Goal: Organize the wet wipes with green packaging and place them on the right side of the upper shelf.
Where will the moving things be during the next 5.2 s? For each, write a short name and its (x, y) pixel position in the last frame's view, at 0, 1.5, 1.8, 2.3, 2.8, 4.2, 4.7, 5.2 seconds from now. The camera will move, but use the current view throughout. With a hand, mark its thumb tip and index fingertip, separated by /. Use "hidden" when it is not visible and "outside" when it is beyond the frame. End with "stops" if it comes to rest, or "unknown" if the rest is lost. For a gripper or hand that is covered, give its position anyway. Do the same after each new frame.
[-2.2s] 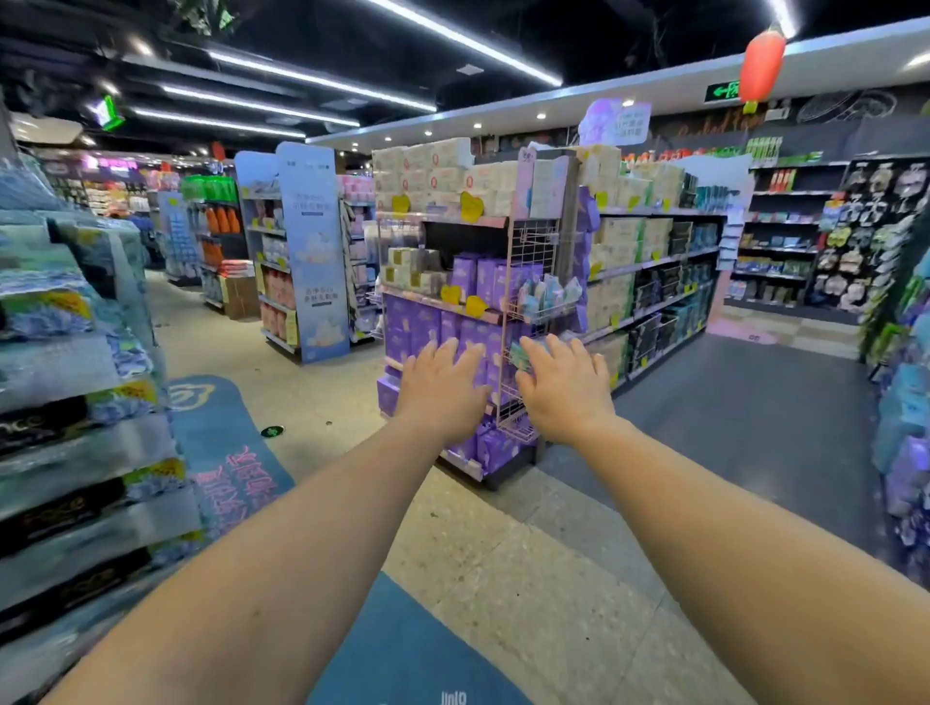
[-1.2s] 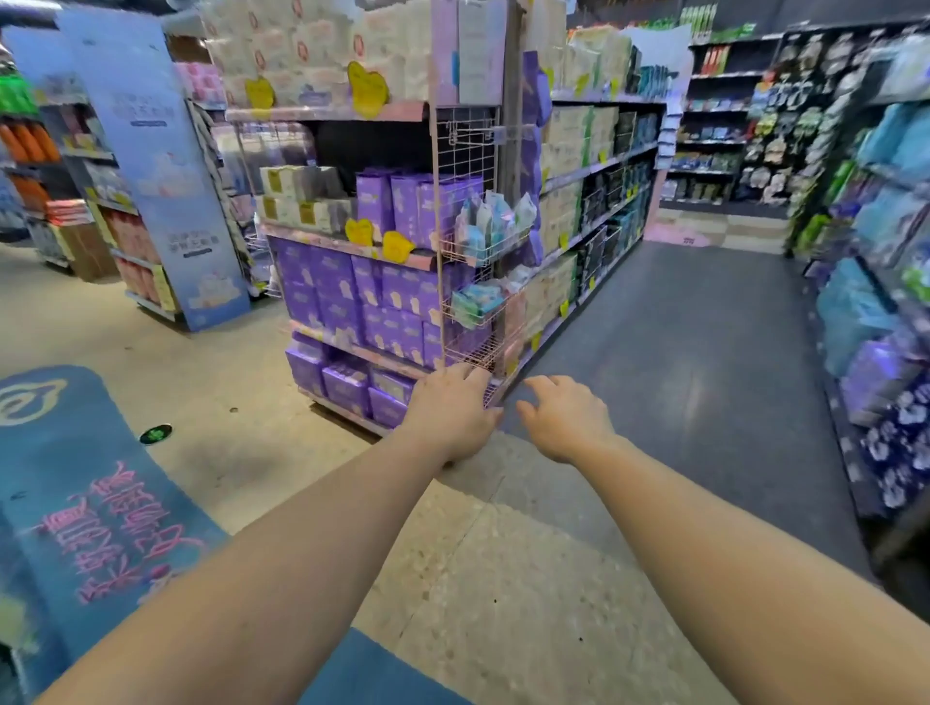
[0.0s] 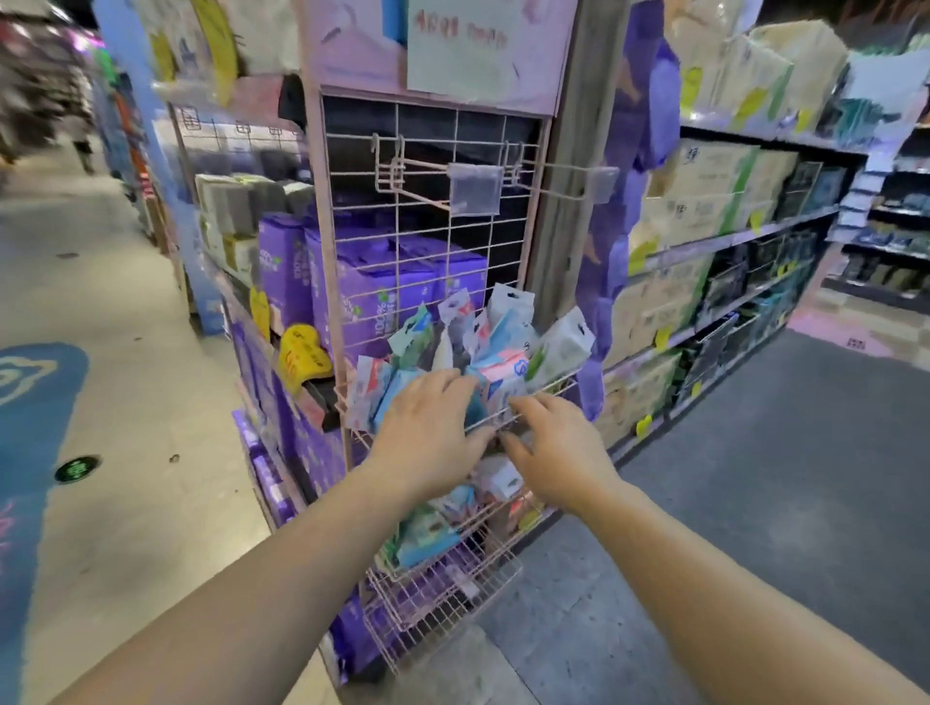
white wipes pack with green leaves: (561, 349) (561, 349) (561, 349) (554, 348) (565, 353) (437, 381) (477, 337) (500, 307)
white wipes pack with green leaves: hidden hidden hidden hidden hidden (440, 364) (488, 349) (529, 275)
left hand: (493, 419)/(477, 374) (477, 336)/(451, 345) (480, 326)/(495, 332) (478, 337)/(466, 342) (516, 340)/(481, 315) (431, 388)/(418, 374) (483, 340)/(455, 334) (455, 364)/(438, 365)
right hand: (503, 428)/(512, 396) (522, 326)/(495, 299) (531, 314)/(515, 306) (559, 341)/(555, 329) (545, 335)/(532, 323) (430, 348)/(433, 336) (451, 280)/(452, 291) (519, 304)/(494, 291)

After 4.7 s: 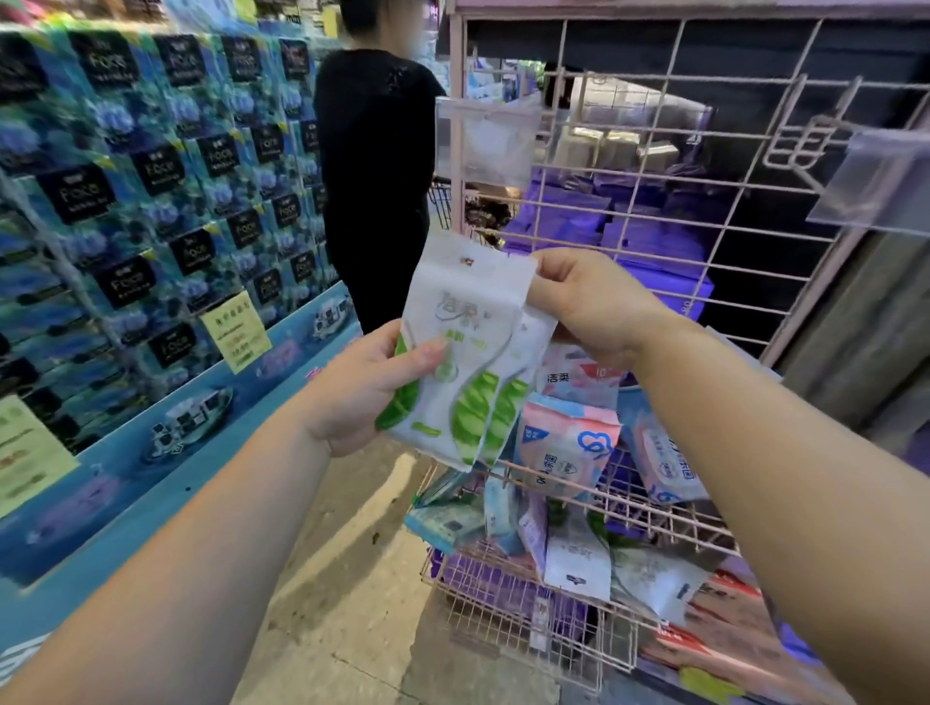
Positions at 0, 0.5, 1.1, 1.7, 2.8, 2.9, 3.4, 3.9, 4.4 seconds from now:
white wipes pack with green leaves: (455, 346) (640, 352) (709, 382) (775, 363) (709, 368) (701, 369) (728, 372) (784, 389) (826, 414)
white wipes pack with green leaves: (511, 378) (708, 326) (793, 350) (883, 340) (789, 339) (779, 336) (806, 333) (891, 353) outside
green and blue wipes pack: (527, 319) (527, 319) (526, 334) (553, 284) (531, 337) (531, 337) (531, 337) hidden hidden
slim pink and blue wipes pack: (414, 345) (414, 345) (414, 345) hidden (447, 349) (434, 353) (431, 280) (556, 314) (598, 329)
left hand: (446, 350)/(461, 332) (499, 376)/(493, 368) (516, 346)/(495, 331) (507, 228)/(502, 232) (455, 365)/(436, 337) (443, 377)/(430, 368) (395, 274)/(400, 271) (522, 296)/(526, 303) (605, 328)/(589, 302)
right hand: (503, 270)/(496, 284) (648, 359)/(632, 324) (717, 383)/(727, 347) (797, 375)/(799, 340) (723, 376)/(725, 335) (714, 375)/(715, 335) (743, 374)/(743, 334) (811, 396)/(802, 355) (859, 422)/(858, 385)

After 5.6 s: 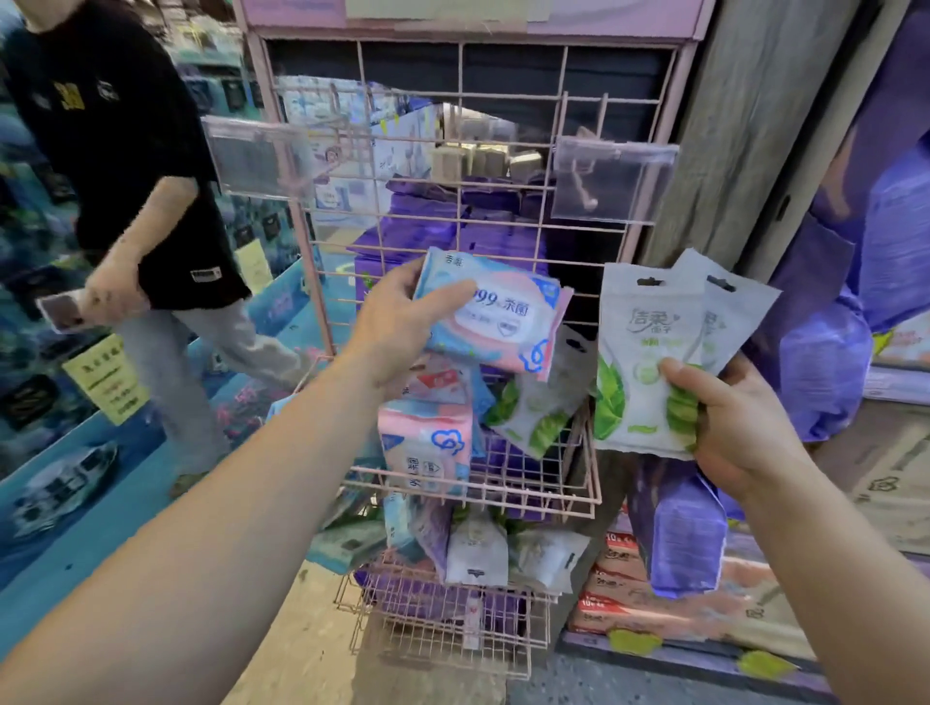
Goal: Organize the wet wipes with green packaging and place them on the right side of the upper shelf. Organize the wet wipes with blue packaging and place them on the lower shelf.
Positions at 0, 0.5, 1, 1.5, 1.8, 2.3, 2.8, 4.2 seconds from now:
white wipes pack with green leaves: (648, 358) (522, 387) (524, 413) (524, 420) (531, 402) (533, 401) (550, 407) (550, 412)
white wipes pack with green leaves: (724, 320) (572, 353) (568, 374) (548, 377) (565, 362) (578, 360) hidden hidden
white wipes pack with green leaves: (543, 395) (575, 383) (603, 372) (561, 352) (559, 323) (562, 327) (550, 330) (549, 334)
thick blue and pink wipes pack: (493, 313) (348, 350) (349, 353) (376, 350) (389, 350) (391, 352) (396, 342) (313, 596)
thick blue and pink wipes pack: (426, 448) (426, 448) (426, 448) (426, 448) (426, 448) (426, 448) (426, 448) (468, 603)
left hand: (475, 294)/(470, 278) (333, 333)/(337, 317) (335, 338)/(342, 316) (361, 330)/(367, 313) (373, 330)/(377, 311) (374, 337)/(382, 318) (389, 328)/(392, 302) (363, 585)/(367, 546)
right hand: (661, 365)/(668, 334) (534, 390)/(551, 368) (536, 404)/(585, 382) (508, 414)/(560, 354) (529, 408)/(601, 318) (524, 400)/(567, 360) (542, 372)/(589, 342) (481, 634)/(480, 567)

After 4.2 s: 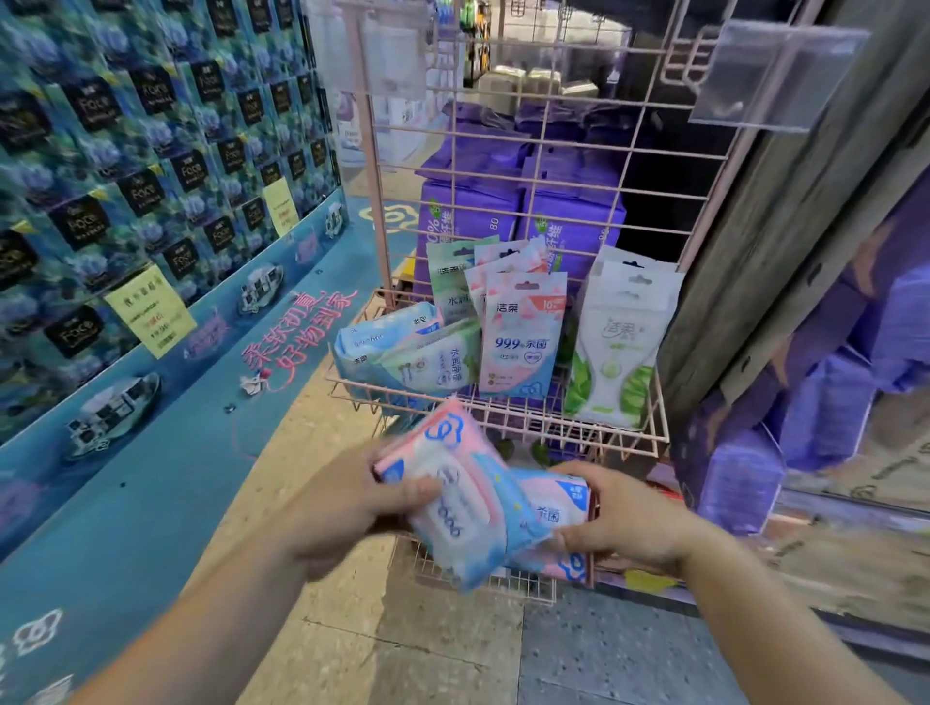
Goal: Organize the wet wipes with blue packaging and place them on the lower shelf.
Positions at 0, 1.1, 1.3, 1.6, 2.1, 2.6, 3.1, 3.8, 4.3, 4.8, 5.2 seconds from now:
thick blue and pink wipes pack: (458, 491) (425, 436) (427, 436) (411, 439) stops
thick blue and pink wipes pack: (549, 523) (529, 440) (517, 438) (522, 465) stops
slim pink and blue wipes pack: (482, 465) (482, 465) (482, 465) (482, 465) (479, 460) (500, 537) (478, 495) (491, 304) (504, 343) stops
white wipes pack with green leaves: (596, 489) (596, 489) (596, 489) (596, 489) (596, 489) (596, 489) (601, 489) (608, 478) (563, 504) (453, 527) (417, 540)
white wipes pack with green leaves: (522, 484) (522, 484) (522, 484) (522, 484) hidden hidden hidden hidden hidden hidden (558, 486)
left hand: (446, 502)/(443, 468) (435, 458)/(440, 478) (442, 472)/(444, 481) (463, 521)/(438, 478) (443, 553)/(439, 511) (500, 560)/(484, 538) (484, 519)/(477, 489) (490, 315)/(480, 303) (470, 354)/(456, 336) (459, 558)/(450, 540) (426, 565)/(421, 552)
right hand: (547, 555)/(541, 497) (524, 445)/(530, 452) (519, 437)/(529, 439) (505, 455)/(532, 440) (475, 478)/(488, 471) (551, 504)/(550, 502) (626, 493)/(624, 505) (656, 459)/(647, 467) (618, 466)/(606, 473) (560, 490)/(568, 492) (511, 491)/(531, 497)

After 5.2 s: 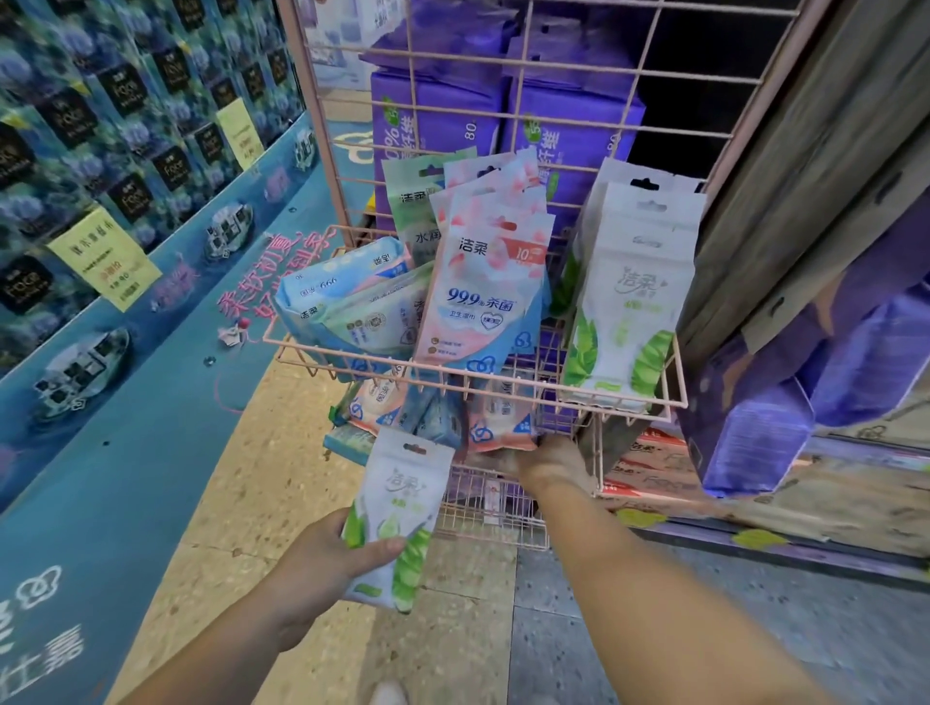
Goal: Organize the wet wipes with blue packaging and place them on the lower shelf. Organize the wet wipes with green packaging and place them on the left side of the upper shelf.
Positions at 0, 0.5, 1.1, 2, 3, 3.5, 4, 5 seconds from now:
white wipes pack with green leaves: (394, 517) (425, 507) (506, 567) (660, 257) (652, 302) stops
white wipes pack with green leaves: (552, 443) (584, 459) (587, 604) (682, 235) (632, 287) stops
green and blue wipes pack: (350, 442) (350, 442) (350, 442) hidden (356, 444) (368, 429) (348, 463) (368, 449)
green and blue wipes pack: hidden hidden hidden hidden (354, 403) (369, 405) (378, 422) (497, 458)
left hand: (405, 544)/(401, 527) (438, 527)/(435, 507) (509, 604)/(514, 562) (657, 306)/(619, 243) (350, 422)/(341, 410) (357, 393)/(362, 389) (336, 471)/(321, 477) (355, 438)/(361, 430)
right hand: (501, 452)/(523, 457) (616, 450)/(613, 438) (555, 533)/(532, 525) (704, 264)/(679, 237) (387, 453)/(407, 427) (384, 463)/(397, 411) (382, 518)/(392, 403) (491, 484)/(497, 461)

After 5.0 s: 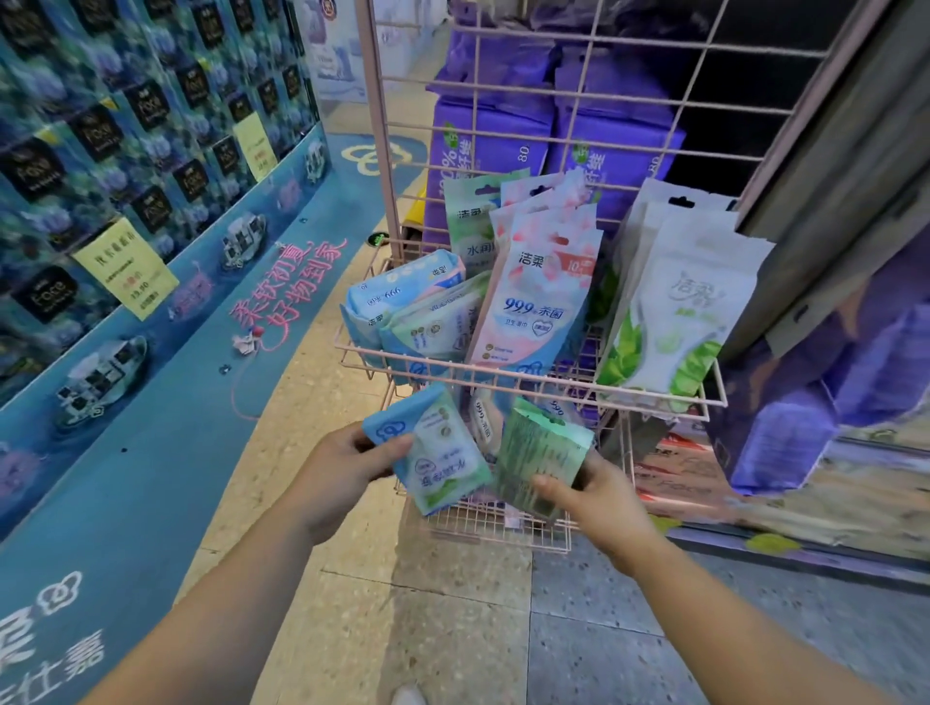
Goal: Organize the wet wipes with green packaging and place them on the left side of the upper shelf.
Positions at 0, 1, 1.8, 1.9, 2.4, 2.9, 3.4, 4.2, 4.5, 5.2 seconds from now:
green and blue wipes pack: (429, 448) (439, 261) (509, 286) (490, 298) (516, 339) (575, 355) (459, 344) (579, 345) (594, 346) (592, 328)
green and blue wipes pack: (541, 458) (639, 319) (587, 347) (582, 348) (548, 339) (605, 355) (539, 392) (587, 372) (604, 360) (601, 349)
thick blue and pink wipes pack: (403, 289) (403, 289) (403, 289) (403, 289) (403, 289) (403, 289) (403, 289) (403, 289) (405, 294) (350, 214)
left hand: (411, 438)/(415, 431) (451, 284)/(451, 233) (486, 360)/(491, 308) (468, 338)/(466, 313) (565, 402)/(510, 326) (558, 431)/(569, 405) (449, 358)/(468, 336) (433, 300)/(422, 279) (354, 306)/(337, 255) (311, 233)/(302, 188)
right hand: (536, 482)/(541, 461) (655, 323)/(640, 303) (607, 331)/(589, 319) (608, 335)/(583, 320) (564, 322)/(551, 319) (555, 338)/(554, 304) (574, 342)/(535, 338) (585, 352)/(578, 310) (588, 352)/(585, 323) (594, 336)/(594, 312)

